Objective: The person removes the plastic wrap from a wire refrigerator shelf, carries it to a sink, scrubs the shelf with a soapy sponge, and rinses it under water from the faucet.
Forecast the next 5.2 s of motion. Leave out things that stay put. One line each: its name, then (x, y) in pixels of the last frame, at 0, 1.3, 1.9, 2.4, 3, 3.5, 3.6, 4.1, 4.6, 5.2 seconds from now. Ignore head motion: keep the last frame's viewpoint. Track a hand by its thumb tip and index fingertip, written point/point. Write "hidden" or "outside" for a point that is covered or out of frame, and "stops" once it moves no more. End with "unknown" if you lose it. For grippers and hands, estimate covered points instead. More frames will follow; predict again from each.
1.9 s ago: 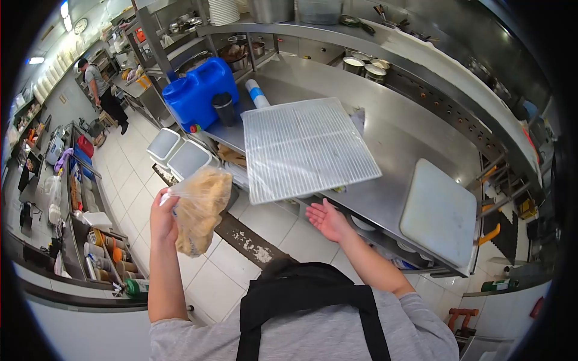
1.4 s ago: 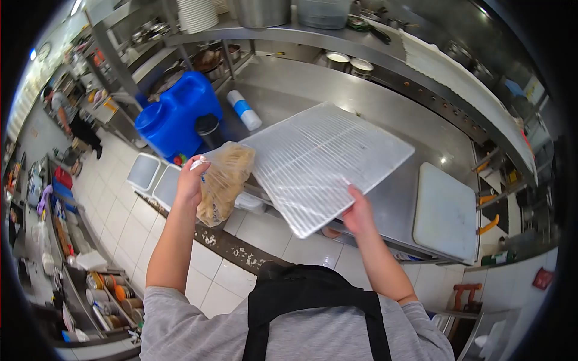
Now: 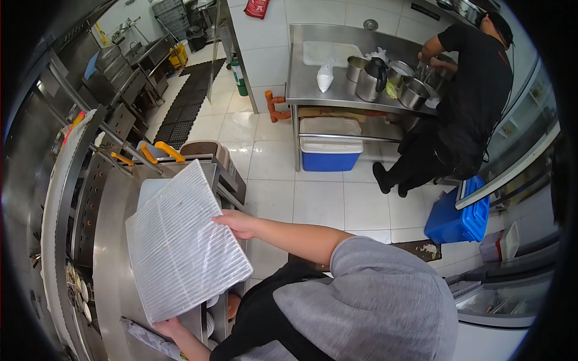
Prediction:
white wire refrigerator shelf: (185, 244) (168, 258) (162, 257) (121, 316) (107, 287) (186, 254) (189, 253) (165, 255) stops
clear plastic wrap: (185, 244) (168, 258) (162, 257) (121, 316) (107, 287) (186, 254) (189, 253) (165, 255) stops
left hand: (148, 319)/(150, 305) (172, 318)/(169, 311) (155, 306)/(154, 300) (105, 334)/(97, 332) (60, 330)/(60, 322) (124, 246)/(106, 238) (161, 268)/(143, 249) (198, 303)/(185, 290) (204, 293)/(186, 280) (158, 319)/(154, 313)
right hand: (214, 220)/(208, 222) (245, 251)/(247, 234) (230, 248)/(226, 231) (184, 239)/(191, 200) (172, 195)/(173, 161) (243, 222)/(243, 223) (247, 222)/(248, 225) (208, 225)/(208, 213) (206, 282)/(193, 276) (215, 288)/(202, 285)

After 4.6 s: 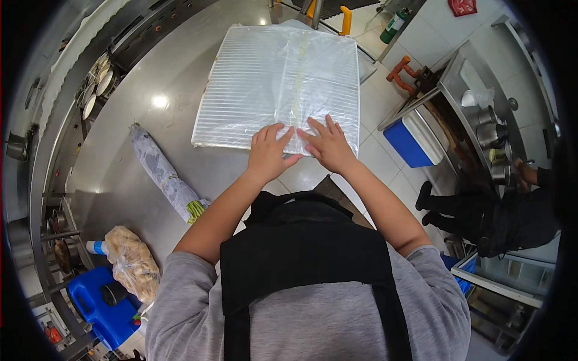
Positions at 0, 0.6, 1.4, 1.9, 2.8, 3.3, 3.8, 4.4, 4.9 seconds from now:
white wire refrigerator shelf: (282, 86) (278, 87) (277, 91) (288, 94) (295, 93) (295, 92) (284, 94) (280, 97) (287, 98)
clear plastic wrap: (282, 86) (278, 87) (277, 91) (288, 94) (295, 93) (295, 92) (284, 94) (280, 97) (287, 98)
left hand: (298, 155)/(293, 129) (200, 148)/(202, 137) (211, 153)/(211, 148) (232, 162)/(228, 160) (251, 157)/(255, 153) (261, 160)/(268, 156) (251, 168)/(258, 156) (269, 161)/(273, 157) (291, 156)/(293, 152)
right hand: (309, 147)/(301, 131) (313, 160)/(305, 147) (319, 158)/(310, 148) (332, 159)/(324, 150) (331, 157)/(328, 151) (332, 156)/(330, 151) (306, 166)/(300, 159) (317, 163)/(304, 155) (314, 163)/(305, 155)

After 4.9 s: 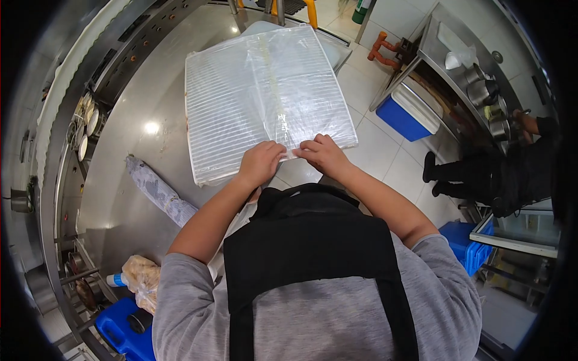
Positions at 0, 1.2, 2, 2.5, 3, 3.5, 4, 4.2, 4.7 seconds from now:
white wire refrigerator shelf: (266, 99) (269, 101) (273, 100) (264, 97) (257, 125) (248, 121) (264, 134) (269, 132) (279, 126)
clear plastic wrap: (266, 99) (272, 94) (276, 96) (267, 85) (251, 93) (261, 101) (278, 104) (274, 116) (271, 121)
left hand: (282, 155)/(283, 150) (268, 132)/(267, 131) (303, 138)/(310, 132) (258, 116)/(258, 114) (159, 107)/(157, 107) (243, 90)/(231, 87) (182, 79)/(179, 83) (130, 109)/(129, 110) (193, 97)/(172, 82)
right hand: (307, 157)/(296, 152) (301, 141)/(302, 136) (356, 128)/(354, 127) (302, 151)/(295, 129) (328, 159)/(311, 151) (321, 125)/(327, 121) (340, 135)/(343, 142) (348, 139)/(350, 146) (360, 130)/(354, 138)

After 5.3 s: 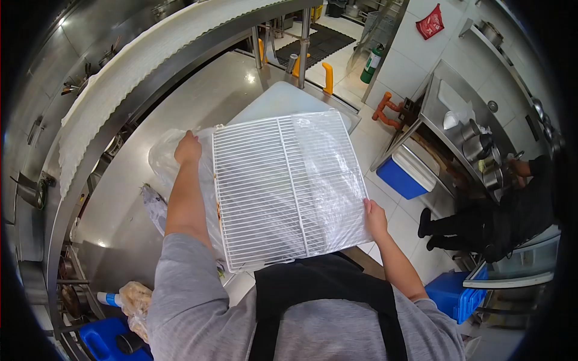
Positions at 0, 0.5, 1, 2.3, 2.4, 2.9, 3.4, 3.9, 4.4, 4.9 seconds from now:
white wire refrigerator shelf: (289, 187) (289, 187) (287, 185) (395, 162) (404, 178) (487, 190) (518, 141) (471, 76) (422, 35) (376, 5)
clear plastic wrap: (262, 185) (257, 183) (251, 182) (280, 160) (285, 162) (383, 140) (428, 92) (415, 72) (385, 46) (335, 20)
left hand: (195, 139)/(193, 136) (210, 134)/(206, 133) (208, 155)/(207, 151) (341, 204)/(354, 184) (331, 205)/(348, 194) (391, 176)/(404, 176) (448, 97)/(457, 89) (415, 91)/(425, 83) (394, 71)/(398, 69) (353, 42)/(355, 42)
right hand: (366, 199)/(367, 209) (368, 195)/(368, 204) (365, 197)/(364, 204) (407, 193)/(414, 175) (432, 202)/(434, 187) (526, 246)/(533, 229) (543, 207)/(550, 200) (502, 105)/(507, 100) (451, 49)/(451, 43) (405, 15)/(403, 9)

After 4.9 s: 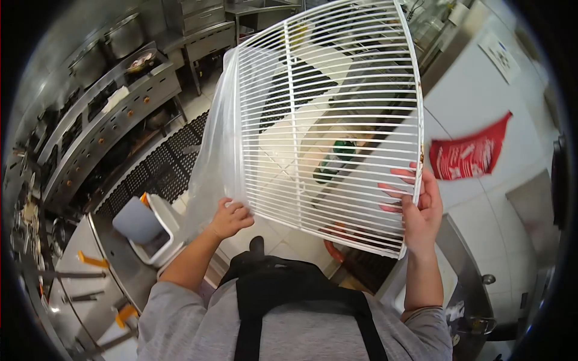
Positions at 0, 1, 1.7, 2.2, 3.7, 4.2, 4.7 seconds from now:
white wire refrigerator shelf: (316, 131) (257, 29) (297, 14) (316, 6) (377, 23) (376, 16) (375, 13)
clear plastic wrap: (219, 149) (235, 60) (271, 14) (293, 10) (333, 11) (321, 3) (316, 5)
left hand: (246, 217)/(248, 220) (212, 38)/(209, 45) (265, 6)/(265, 7) (287, 1)/(287, 4) (324, 3)/(322, 3) outside outside
right hand: (405, 197)/(412, 164) (303, 26)/(298, 18) (324, 15)/(325, 17) (337, 5)/(338, 7) (389, 17)/(390, 21) (388, 16)/(387, 18) (382, 10)/(383, 12)

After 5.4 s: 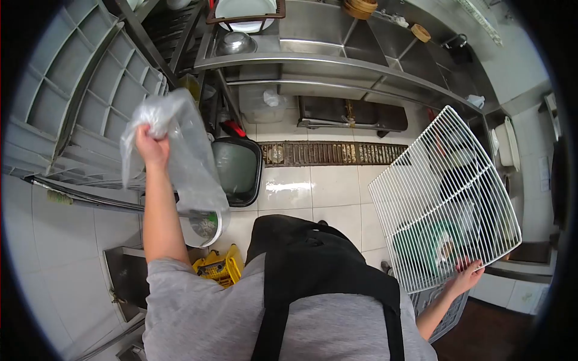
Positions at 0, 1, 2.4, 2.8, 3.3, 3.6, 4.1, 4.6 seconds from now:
white wire refrigerator shelf: (445, 203) (463, 221) (487, 167) (484, 110) (458, 64) (452, 59) (450, 63) (452, 73)
clear plastic wrap: (181, 149) (209, 161) (229, 125) (229, 125) (229, 125) (229, 125) (229, 125) hidden
left hand: (146, 125)/(149, 114) (202, 176)/(204, 169) (482, 153)/(479, 145) (477, 95)/(471, 88) (455, 57)/(450, 51) (451, 56)/(447, 51) (452, 64)/(447, 59) (452, 67)/(448, 61)
right hand: (480, 261)/(477, 259) (477, 289)/(473, 286) (480, 213)/(477, 208) (488, 145)/(486, 142) (474, 96)/(469, 94) (469, 73)/(467, 71) (444, 51)/(443, 50) (468, 66)/(467, 64)

